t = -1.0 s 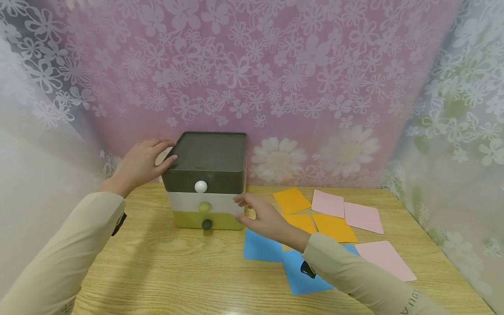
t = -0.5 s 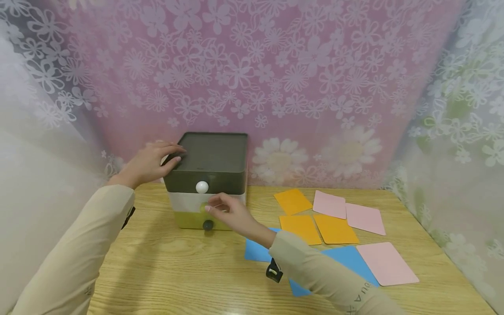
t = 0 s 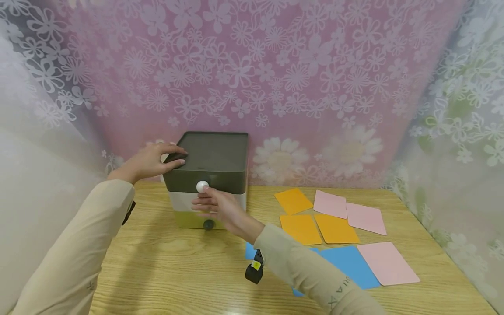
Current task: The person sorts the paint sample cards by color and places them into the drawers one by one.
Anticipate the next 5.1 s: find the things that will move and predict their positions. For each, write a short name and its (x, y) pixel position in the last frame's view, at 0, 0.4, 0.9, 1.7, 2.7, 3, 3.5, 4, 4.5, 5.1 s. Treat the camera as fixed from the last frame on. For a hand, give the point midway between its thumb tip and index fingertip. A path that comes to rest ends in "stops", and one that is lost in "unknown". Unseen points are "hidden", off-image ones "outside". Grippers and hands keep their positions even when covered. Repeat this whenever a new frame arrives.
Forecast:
dark green drawer with white knob: (205, 181) (205, 181) (204, 182) (199, 194) (197, 202) stops
blue paint sample card: (250, 251) (250, 251) (250, 251) (250, 251) (250, 251) (250, 251) (250, 251) (250, 251) (250, 251) (266, 245)
right hand: (205, 191) (205, 185) (206, 185) (199, 205) (206, 229) (227, 241) (270, 224) (276, 233) (273, 240) (270, 239)

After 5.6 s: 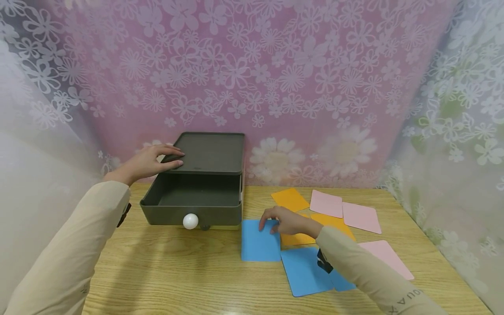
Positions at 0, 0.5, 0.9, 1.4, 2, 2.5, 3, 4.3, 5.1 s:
blue paint sample card: (261, 241) (268, 222) (275, 195) (241, 185) (203, 196) (200, 190) (202, 193) (194, 195) (194, 195)
right hand: (271, 230) (281, 214) (292, 189) (266, 181) (229, 191) (219, 185) (215, 187) (274, 192) (307, 254)

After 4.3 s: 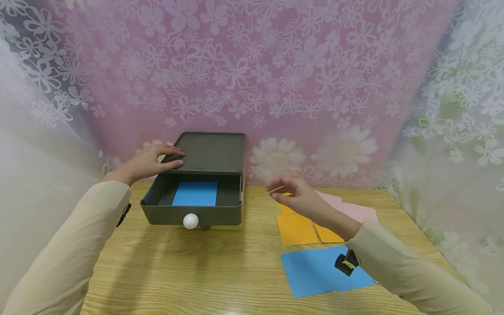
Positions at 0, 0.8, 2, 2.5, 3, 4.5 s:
blue paint sample card: (308, 272) (308, 272) (307, 272) (305, 263) (290, 220) (198, 190)
right hand: (274, 192) (307, 254) (309, 266) (309, 251) (304, 212) (215, 186)

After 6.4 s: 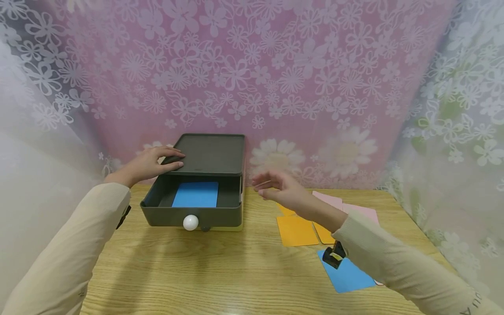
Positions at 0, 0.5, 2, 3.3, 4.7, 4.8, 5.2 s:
blue paint sample card: (346, 272) (346, 272) (346, 272) (341, 254) (217, 194) (210, 195) (194, 190)
right hand: (261, 187) (304, 228) (345, 261) (350, 244) (239, 192) (230, 191) (213, 186)

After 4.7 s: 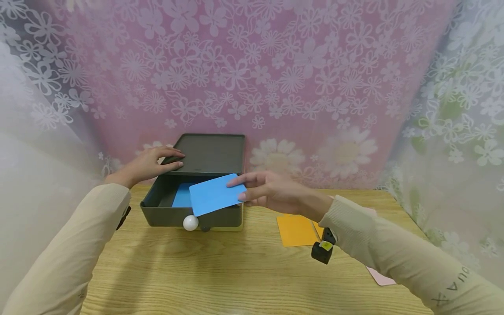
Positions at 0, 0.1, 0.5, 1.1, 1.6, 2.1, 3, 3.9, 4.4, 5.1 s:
dark green drawer with white knob: (194, 204) (194, 204) (194, 204) (194, 204) (194, 204) (194, 204) (194, 204) (194, 202) (198, 189) (201, 182)
blue paint sample card: (217, 194) (210, 195) (195, 191) (192, 193) (192, 196) (192, 195) (192, 195) (192, 195) (192, 195) hidden
right hand: (240, 192) (231, 191) (214, 186) (208, 194) (211, 192) (216, 178) (198, 227) (192, 219) (199, 197) (203, 188)

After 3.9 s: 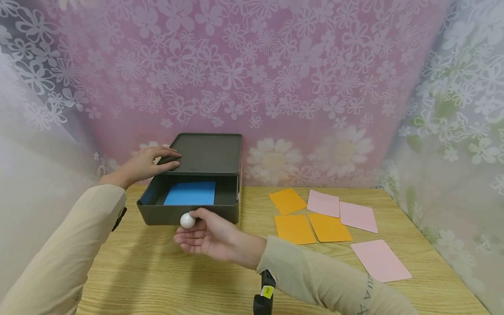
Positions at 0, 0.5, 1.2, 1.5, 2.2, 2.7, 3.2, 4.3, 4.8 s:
dark green drawer with white knob: (191, 202) (195, 189) (198, 182) stops
white drawer with yellow-green knob: hidden (201, 205) (201, 205) (201, 205) (200, 204) (198, 212) (195, 224) stops
right hand: (189, 219) (196, 197) (200, 188) (209, 198) (204, 209) (200, 223) (195, 241) (279, 223) (297, 220)

